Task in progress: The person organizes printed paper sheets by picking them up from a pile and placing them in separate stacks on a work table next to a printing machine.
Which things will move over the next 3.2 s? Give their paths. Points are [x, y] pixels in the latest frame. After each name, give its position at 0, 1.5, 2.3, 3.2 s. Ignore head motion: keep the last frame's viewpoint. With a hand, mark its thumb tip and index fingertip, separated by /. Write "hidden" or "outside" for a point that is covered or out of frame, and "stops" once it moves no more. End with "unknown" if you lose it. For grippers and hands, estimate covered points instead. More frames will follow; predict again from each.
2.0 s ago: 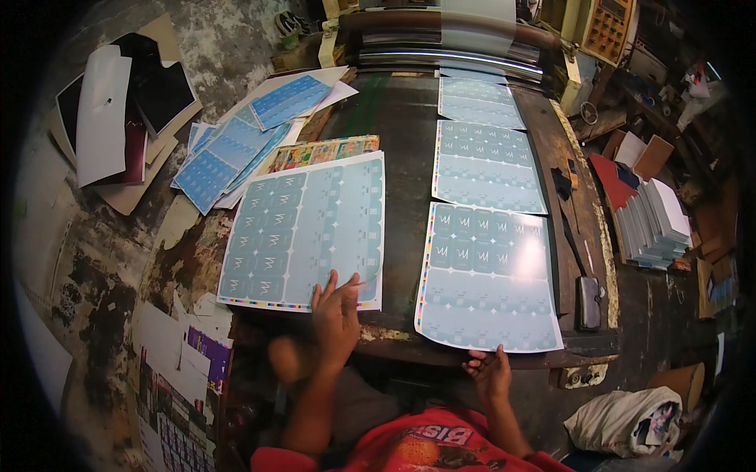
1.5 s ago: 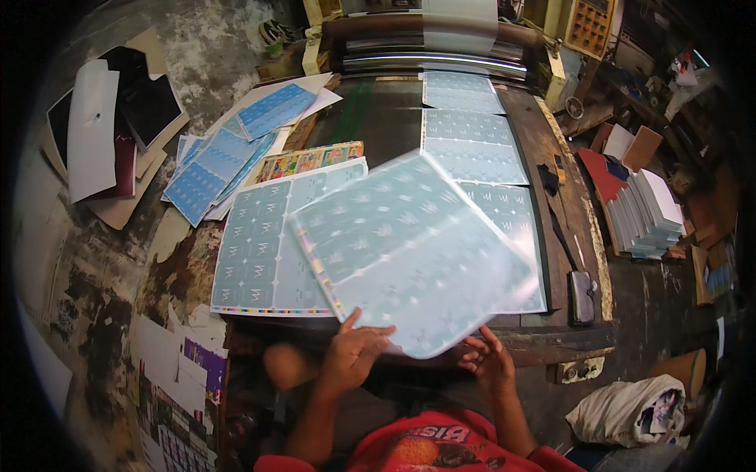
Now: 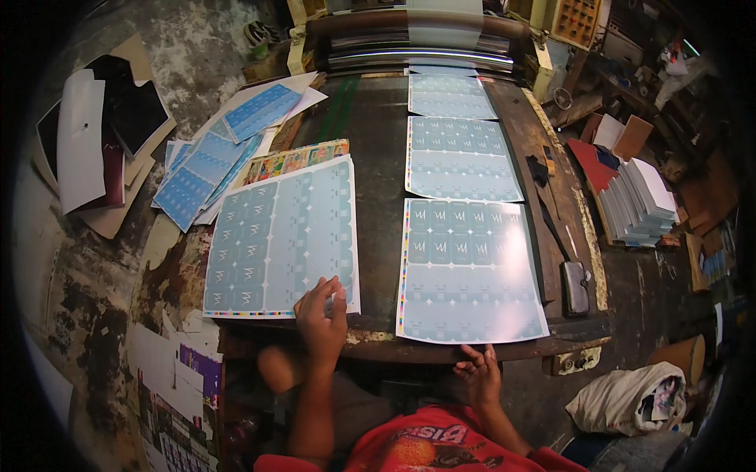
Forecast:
light blue printed sheet: [467, 265] [461, 185] [464, 150] [464, 150]
light blue printed sheet: [287, 236] [287, 238] [472, 267] [412, 97]
light blue printed sheet: hidden [345, 255] [345, 255] [460, 293]
left hand: [342, 293]/[335, 282] [311, 291]/[322, 283] [360, 317]/[344, 278] [373, 333]/[360, 293]
right hand: [492, 353]/[483, 342] [491, 230]/[502, 214] [465, 322]/[447, 330] [467, 353]/[455, 355]

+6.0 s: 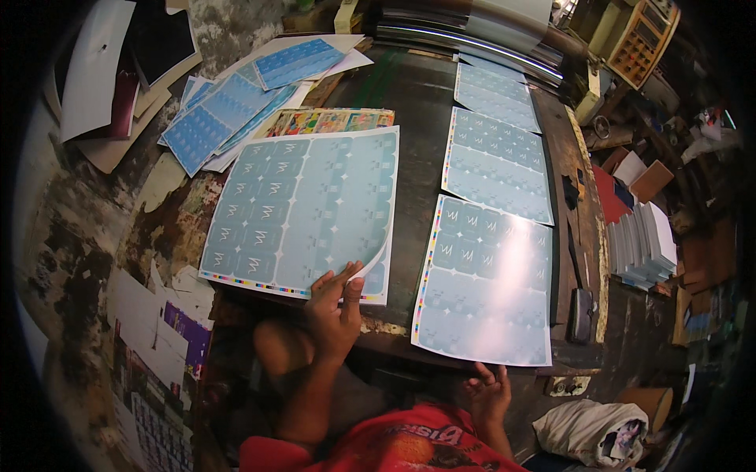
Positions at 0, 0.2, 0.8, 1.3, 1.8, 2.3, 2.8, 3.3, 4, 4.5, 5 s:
light blue printed sheet: [487, 277] [485, 258] [487, 215] [511, 194] [560, 89] stops
light blue printed sheet: [307, 212] [300, 209] [308, 229] [321, 213] [362, 208] [496, 276] [501, 232] [534, 88] stops
light blue printed sheet: hidden hidden hidden hidden [235, 232] [235, 232] [308, 214] [495, 268] [524, 314] [542, 261] [624, 151]
light blue printed sheet: hidden hidden hidden hidden hidden hidden hidden [267, 223] [324, 212] [322, 212] [448, 241]
left hand: [361, 280]/[360, 267] [345, 279]/[349, 269] [360, 274]/[355, 285] [372, 303]/[365, 280] [359, 292]/[361, 295] [370, 305]/[362, 276] [331, 268]/[339, 261] [411, 363]/[408, 354] [358, 286]/[359, 280] [374, 297]/[368, 287] [419, 358]/[417, 348]
right hand: [508, 373]/[496, 362] [507, 348]/[497, 330] [329, 153]/[344, 122] [490, 237]/[499, 221] [483, 297]/[458, 291] [471, 327]/[454, 330] [487, 284]/[467, 285] [480, 331]/[461, 324] [479, 353]/[456, 355] [497, 303]/[481, 300] [493, 315]/[472, 304]

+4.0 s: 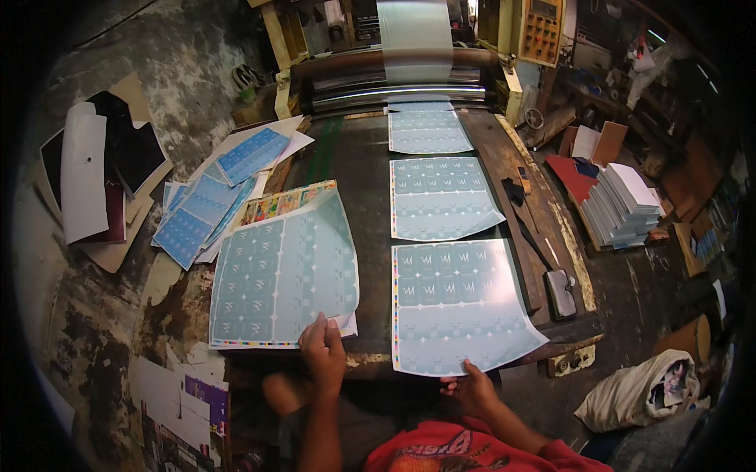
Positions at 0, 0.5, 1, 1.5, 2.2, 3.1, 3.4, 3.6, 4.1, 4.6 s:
light blue printed sheet: [458, 304] [455, 257] [440, 147] stops
light blue printed sheet: [287, 271] [284, 271] [373, 268] [453, 323] [457, 273] [441, 128] stops
light blue printed sheet: hidden hidden [269, 284] [269, 284] [269, 284] [270, 276] [393, 267] [437, 300] [458, 291] [462, 248]
left hand: [331, 325]/[333, 321] [346, 331]/[342, 325] [391, 369]/[390, 362] outside [368, 394]/[353, 289] [277, 316]/[295, 310] [369, 355]/[375, 357] [383, 362]/[362, 320] [344, 329]/[336, 310] [292, 315]/[307, 310]
right hand: [467, 361]/[449, 369] [468, 312]/[456, 315] [457, 321]/[440, 318] [465, 380]/[454, 384] [476, 335]/[460, 335] [504, 455]/[397, 384] [430, 338]/[417, 339] [445, 357]/[435, 361] [456, 346]/[437, 356] [455, 301]/[437, 305]

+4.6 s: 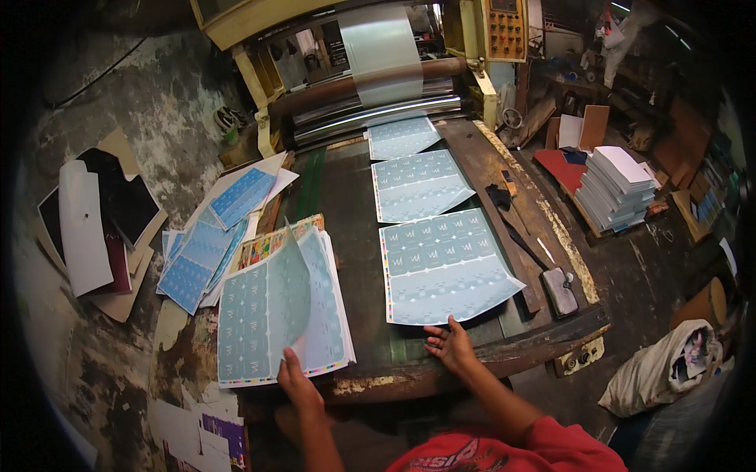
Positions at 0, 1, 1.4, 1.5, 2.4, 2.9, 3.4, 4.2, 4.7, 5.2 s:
light blue printed sheet: [446, 265] [406, 146] stops
light blue printed sheet: [266, 313] [464, 330] [464, 300] [461, 298] [432, 235] [427, 227] [425, 204] [389, 136] stops
light blue printed sheet: [324, 307] [324, 307] [324, 307] [324, 307] [438, 329] [458, 334] [461, 281] [443, 256] stops
left hand: [290, 352]/[303, 346] [335, 364]/[327, 345] [317, 349]/[315, 340] [320, 350]/[316, 342] [391, 400]/[382, 375] [388, 246]/[372, 257] [400, 231]/[386, 223] [385, 400]/[356, 330] [339, 370]/[329, 352] [288, 351]/[299, 352]
right hand: [449, 317]/[433, 323] [461, 389]/[445, 395] [452, 367]/[443, 362] [451, 367]/[448, 358] [460, 385]/[452, 382] [464, 408]/[453, 415] [464, 369]/[451, 375] [456, 359]/[448, 350] outside [372, 384]/[359, 387]

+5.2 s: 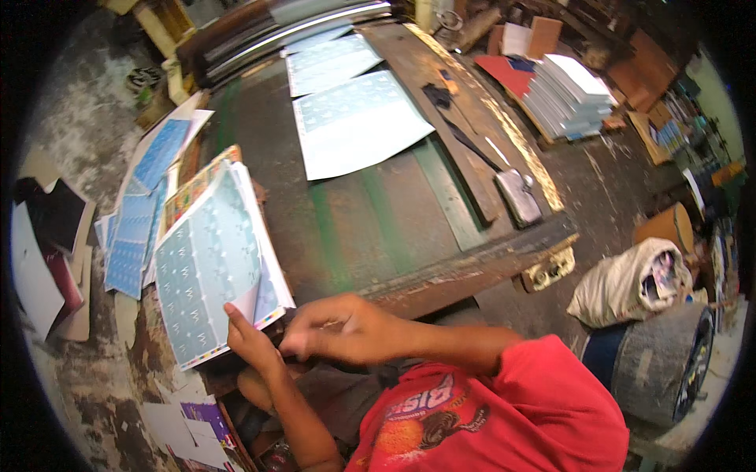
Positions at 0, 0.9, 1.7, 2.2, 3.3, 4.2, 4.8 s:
light blue printed sheet: [207, 265] [375, 199] [314, 111] stops
light blue printed sheet: hidden [204, 274] [206, 260] [395, 239] [310, 31] stops
light blue printed sheet: hidden hidden [156, 324] [156, 324] [384, 266] [395, 284] [392, 255]
light blue printed sheet: hidden hidden hidden hidden [365, 355] [368, 184] [355, 158]
left hand: [223, 311]/[238, 306] [292, 315]/[267, 290] [271, 310]/[280, 301] [310, 319]/[266, 284] [337, 336]/[358, 337] [358, 348]/[377, 353] [360, 318]/[372, 321]
right hand: [304, 344]/[293, 347] [385, 252]/[373, 267] [356, 204]/[345, 212] [410, 297]/[399, 305] [438, 331]/[420, 317] [431, 294]/[412, 297] [429, 318]/[415, 313]

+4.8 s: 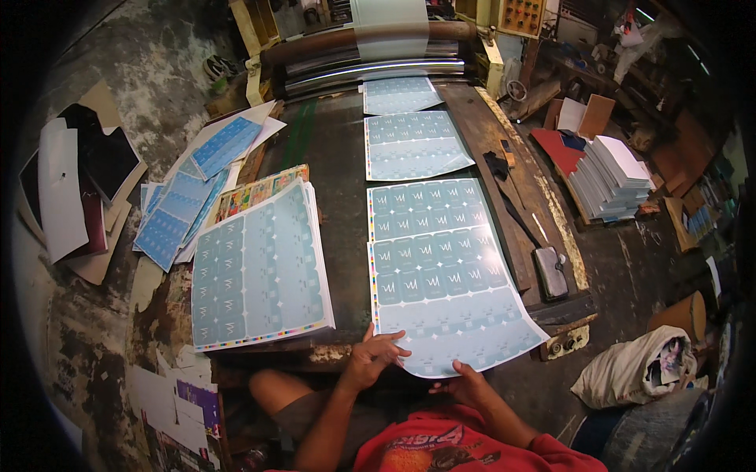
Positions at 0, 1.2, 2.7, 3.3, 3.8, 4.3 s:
light blue printed sheet: [449, 301] [463, 296] [425, 177] stops
light blue printed sheet: [425, 210] [441, 174] [393, 104] stops
light blue printed sheet: [260, 271] [260, 271] [408, 279] [442, 295] [402, 190] [402, 190]
light blue printed sheet: hidden hidden [253, 275] [253, 275] [339, 273] [430, 296]
left hand: [394, 351]/[403, 357] [392, 179]/[383, 176] [376, 380]/[362, 335] [315, 327]/[307, 307] [351, 371]/[357, 367] [294, 382]/[327, 400]
right hand: [452, 366]/[439, 359] [446, 362]/[426, 368] [429, 336]/[418, 339] [448, 353]/[430, 360] [453, 335]/[432, 334] [458, 344]/[449, 349]

